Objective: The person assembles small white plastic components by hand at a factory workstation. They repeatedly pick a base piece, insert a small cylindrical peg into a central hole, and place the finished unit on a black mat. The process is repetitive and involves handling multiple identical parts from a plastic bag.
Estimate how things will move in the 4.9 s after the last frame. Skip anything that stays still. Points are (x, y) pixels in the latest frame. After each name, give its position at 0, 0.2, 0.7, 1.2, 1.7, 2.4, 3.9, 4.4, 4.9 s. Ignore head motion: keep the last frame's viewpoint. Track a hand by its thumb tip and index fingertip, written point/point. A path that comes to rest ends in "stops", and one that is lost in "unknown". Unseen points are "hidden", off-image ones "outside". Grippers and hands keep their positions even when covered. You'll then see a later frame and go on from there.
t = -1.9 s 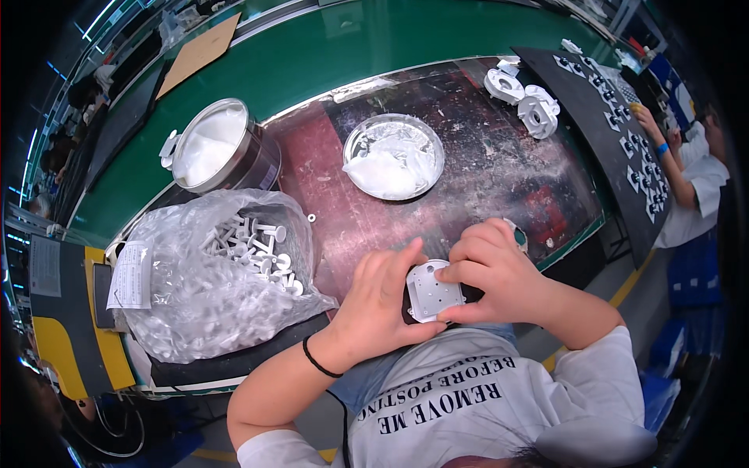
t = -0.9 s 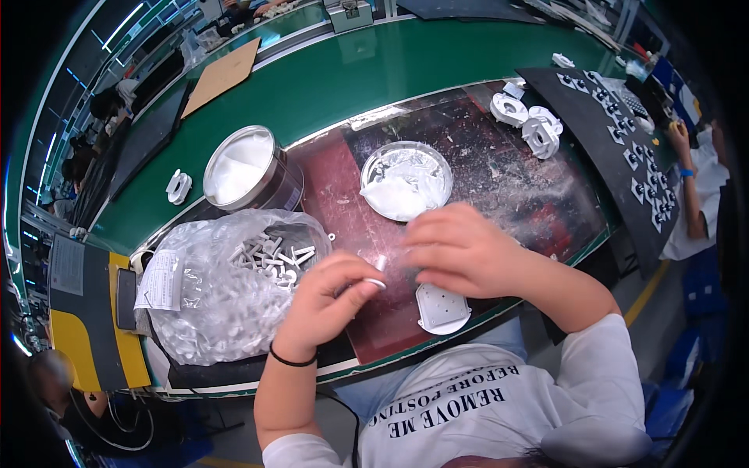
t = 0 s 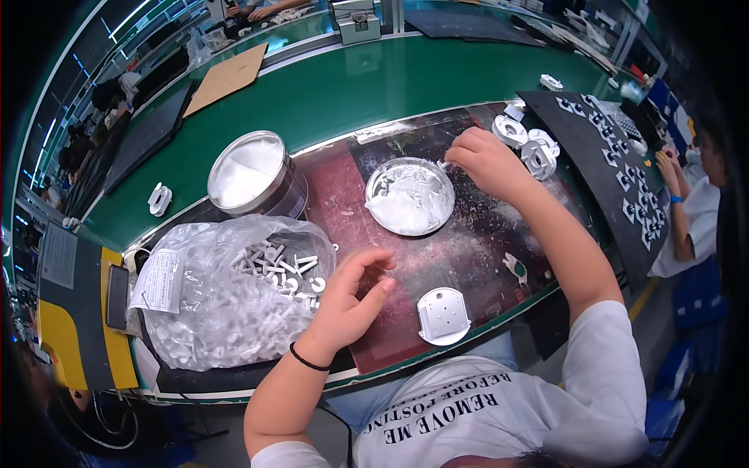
white plastic base with perforated plate: (444, 316) (444, 316) (444, 316) (444, 316) (444, 316) (444, 316) (444, 317) (442, 311) (401, 227)
white flanged plastic peg: (446, 164) (438, 166) (437, 169) (439, 170) (439, 169) (472, 206) (448, 294) (440, 291) (390, 197)
left hand: (388, 284)/(388, 255) (389, 287)/(390, 260) (393, 290)/(396, 269) unknown
right hand: (461, 164)/(452, 159) (458, 168)/(444, 165) (457, 170)/(444, 166) (457, 171)/(447, 167) (454, 171)/(444, 166) (478, 218)/(466, 209) (448, 302)/(441, 288) (468, 296)/(454, 282) (431, 213)/(415, 206)

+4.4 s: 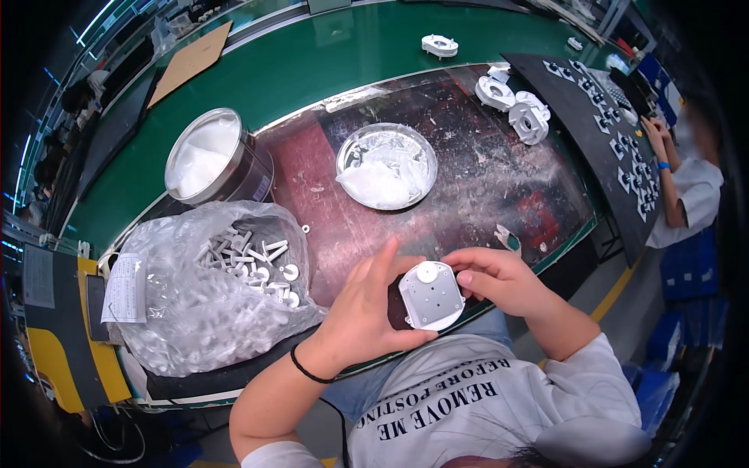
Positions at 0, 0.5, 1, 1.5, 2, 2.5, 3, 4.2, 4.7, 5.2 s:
white plastic base with perforated plate: (431, 297) (375, 204) (317, 62) (279, 76) stops
white flanged plastic peg: (427, 273) (358, 167) (308, 41) (280, 56) stops
white round plastic base: (439, 46) (439, 46) (439, 46) (392, 44) (442, 270) (420, 291) (420, 291) (414, 290) (422, 289) (423, 290)
white perforated square plate: hidden hidden hidden hidden hidden (643, 183) (623, 179) (499, 244) (418, 290) (421, 290)
left hand: (426, 334)/(392, 230) (403, 304)/(293, 223) (393, 294)/(350, 228) (388, 286)/(377, 229) (403, 304)/(397, 238) (415, 335)/(420, 252) (412, 327)/(421, 255) (418, 327)/(394, 236) (431, 320)/(392, 232) (432, 320)/(397, 234)
right hand: (458, 275)/(442, 260) (411, 183)/(393, 177) (357, 61)/(363, 65) (400, 65)/(406, 47) (430, 238)/(417, 244) (475, 231)/(465, 206) (621, 186)/(628, 193) (498, 227)/(488, 210) (423, 272)/(425, 255) (422, 277)/(427, 258)

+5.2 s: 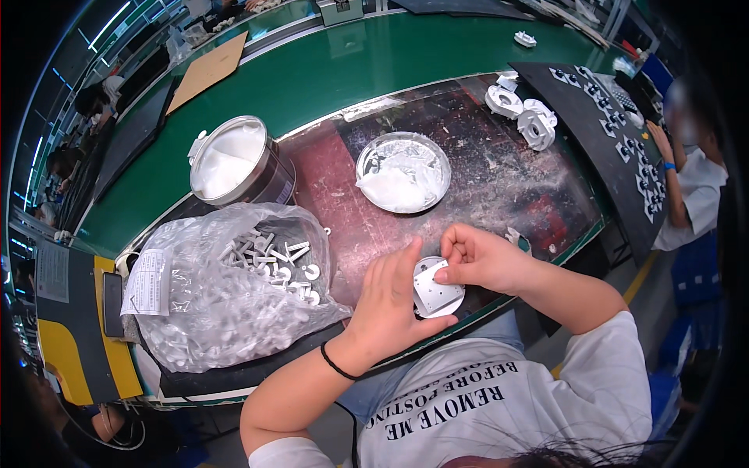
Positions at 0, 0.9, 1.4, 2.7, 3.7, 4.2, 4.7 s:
white flanged plastic peg: hidden hidden (302, 249) (447, 168) (450, 177) (460, 204) (430, 248)
left hand: (446, 319)/(414, 235) (359, 271)/(340, 232) (295, 256)/(301, 243) (375, 270)/(384, 246) (374, 273)/(388, 251) (401, 293)/(400, 256) (432, 327)/(415, 257)
right hand: (437, 277)/(441, 259) (480, 247)/(481, 232) (487, 253)/(486, 241) (456, 174)/(453, 166) (461, 184)/(454, 176) (457, 217)/(442, 217) (429, 260)/(415, 251)

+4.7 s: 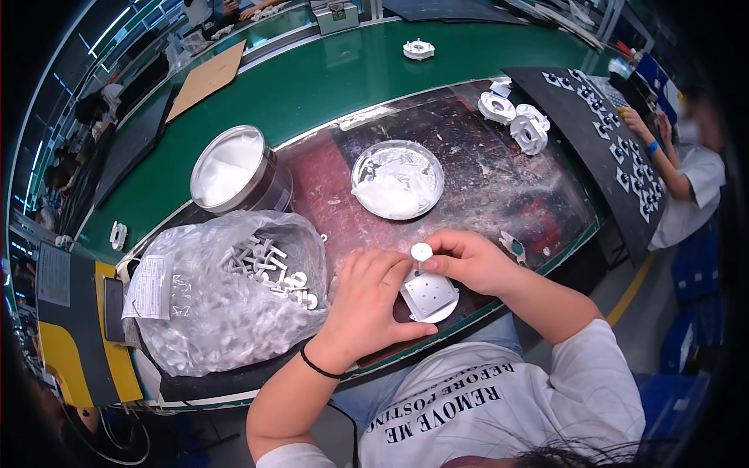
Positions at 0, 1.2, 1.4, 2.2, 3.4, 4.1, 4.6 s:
white round plastic base: (431, 296) (405, 269) (363, 156) (258, 104) stops
white perforated square plate: (429, 291) (404, 265) (359, 145) (259, 96) stops
white flanged plastic peg: (421, 252) (383, 244) (342, 122) (253, 88) stops
white round plastic base: (418, 49) (418, 49) (418, 49) (353, 67) (430, 271) (422, 274) (424, 274)
white perforated square plate: hidden hidden hidden hidden (625, 178) (625, 178) (599, 175)
left hand: (428, 330)/(410, 261) (414, 307)/(378, 233) (403, 287)/(342, 212) (401, 282)/(388, 228) (419, 321)/(413, 253) (409, 309)/(416, 269) (409, 310)/(417, 269)
right hand: (424, 265)/(410, 256) (427, 247)/(410, 238) (390, 142)/(382, 147) (367, 77)/(364, 66) (514, 233)/(520, 212) (605, 181)/(624, 186) (585, 202)/(601, 186)

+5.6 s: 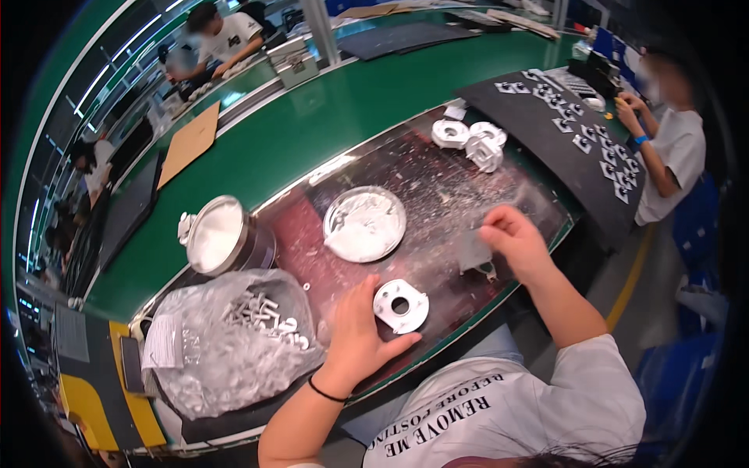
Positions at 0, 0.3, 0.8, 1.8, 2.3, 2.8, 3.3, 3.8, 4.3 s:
white perforated square plate: (473, 249) (397, 306) stops
white flanged plastic peg: hidden hidden hidden hidden hidden (270, 304) (261, 309) (355, 330) (403, 209)
left hand: (413, 336)/(370, 274) (412, 335)/(370, 272) (411, 337)/(372, 271) (367, 321)/(338, 280) (283, 311)/(271, 291) (270, 308)/(263, 296) (275, 296)/(265, 287) (370, 350)/(333, 327) (362, 315)/(346, 289)
right hand: (481, 232)/(485, 227) (397, 286)/(403, 274) (399, 293)/(408, 276) (429, 271)/(433, 255) (456, 257)/(456, 247) (460, 255)/(460, 247) (457, 269)/(455, 257) (385, 321)/(366, 312) (414, 213)/(409, 205)

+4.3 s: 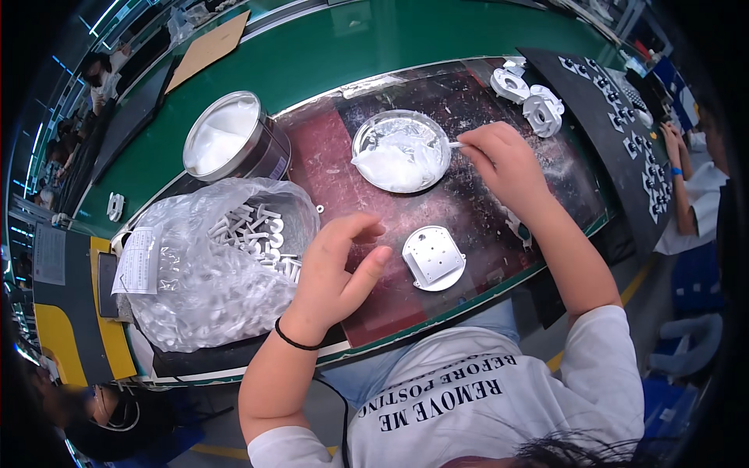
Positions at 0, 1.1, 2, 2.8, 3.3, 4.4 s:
white flanged plastic peg: (455, 145) (446, 163) (423, 211) (454, 183) (429, 210) (435, 223)
left hand: (387, 254)/(374, 218) (376, 253)/(378, 220) (428, 292)/(404, 204) (418, 277)/(393, 197) (428, 295)/(403, 200) (431, 295)/(411, 204)
right hand: (466, 152)/(462, 143) (461, 170)/(459, 162) (437, 217)/(428, 206) (455, 206)/(448, 191) (429, 230)/(417, 215) (434, 241)/(426, 230)

